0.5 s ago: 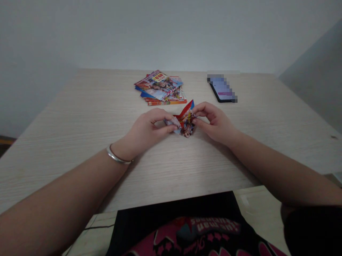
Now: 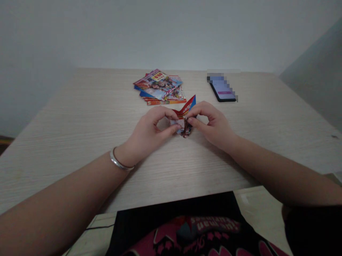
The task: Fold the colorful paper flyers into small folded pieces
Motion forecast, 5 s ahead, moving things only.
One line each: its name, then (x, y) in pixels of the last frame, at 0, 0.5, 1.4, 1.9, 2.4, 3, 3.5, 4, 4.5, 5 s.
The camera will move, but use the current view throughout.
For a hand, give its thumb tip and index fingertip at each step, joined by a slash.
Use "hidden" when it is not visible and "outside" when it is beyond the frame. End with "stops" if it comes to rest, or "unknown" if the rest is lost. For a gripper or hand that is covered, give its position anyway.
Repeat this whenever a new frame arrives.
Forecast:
colorful folded paper flyer: (183, 119) (181, 122) (180, 124) (177, 110) (183, 111) (182, 116) (183, 117) (183, 117) (184, 119) (184, 120)
left hand: (178, 126)/(177, 123) (180, 124)/(175, 125) (179, 125)/(183, 115) (173, 115)/(170, 109) (177, 117)/(173, 115) (174, 121)/(178, 118) (178, 122)/(180, 123) (176, 122)/(179, 124) (176, 122)/(177, 124) (175, 121)/(176, 123)
right hand: (188, 119)/(186, 122) (184, 123)/(183, 126) (184, 125)/(186, 122) (180, 131)/(184, 113) (187, 118)/(187, 110) (185, 122)/(184, 118) (186, 124)/(186, 122) (187, 123)/(188, 124) stops

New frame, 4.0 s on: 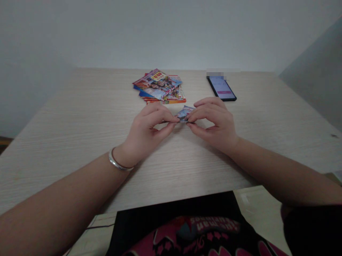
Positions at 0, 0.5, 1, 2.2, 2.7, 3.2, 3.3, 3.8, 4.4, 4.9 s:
left hand: (176, 122)/(179, 124) (176, 122)/(176, 124) (174, 121)/(175, 123) (180, 120)/(182, 117) (177, 121)/(175, 122) (179, 123)/(180, 114) (180, 122)/(183, 120) (182, 122)/(181, 127) (178, 120)/(181, 120) (177, 122)/(181, 123)
right hand: (187, 123)/(188, 124) (188, 124)/(189, 124) (189, 123)/(189, 123) (183, 122)/(184, 119) (180, 125)/(182, 122) (184, 124)/(183, 120) (185, 123)/(183, 119) (186, 121)/(186, 123) (193, 116)/(193, 114) (191, 119)/(190, 121)

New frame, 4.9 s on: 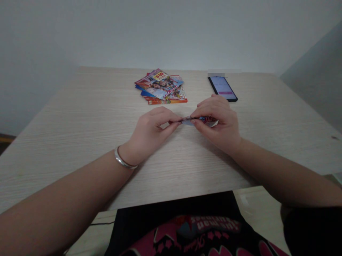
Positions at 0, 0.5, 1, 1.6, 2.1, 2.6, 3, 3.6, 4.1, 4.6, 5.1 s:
colorful folded paper flyer: (189, 121) (186, 124) (186, 122) (185, 120) (184, 118) (187, 116) (185, 111) (184, 104) (181, 110) (182, 118) (184, 122)
left hand: (178, 122)/(182, 124) (180, 125)/(180, 127) (183, 123)/(178, 128) (182, 122)/(180, 126) (182, 124)/(178, 128) (178, 119)/(176, 122) (171, 114)/(172, 114) (172, 113)/(165, 103) (175, 115)/(171, 113) (176, 122)/(178, 121) (181, 125)/(177, 131)
right hand: (191, 119)/(190, 121) (188, 122)/(188, 124) (189, 122)/(189, 124) (192, 122)/(191, 124) (192, 122)/(191, 125) (195, 119)/(194, 114) (195, 108)/(196, 108) (192, 114)/(193, 114) (190, 116)/(196, 114) (187, 123)/(188, 121) (186, 125)/(188, 123)

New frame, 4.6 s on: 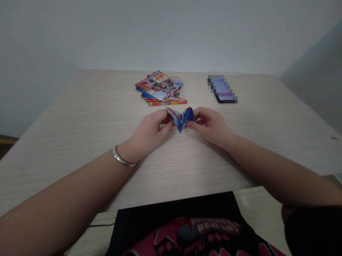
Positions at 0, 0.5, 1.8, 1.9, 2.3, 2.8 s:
colorful folded paper flyer: (181, 119) (182, 123) (181, 125) stops
left hand: (174, 123)/(177, 122) (179, 126)/(175, 132) (179, 123)/(179, 125) (179, 124)/(179, 127) (178, 124)/(178, 129) (178, 123)/(178, 130)
right hand: (185, 124)/(186, 122) (184, 126)/(186, 124) (182, 126)/(185, 125) (182, 127)/(186, 127) (182, 129)/(185, 128) (182, 127)/(183, 129)

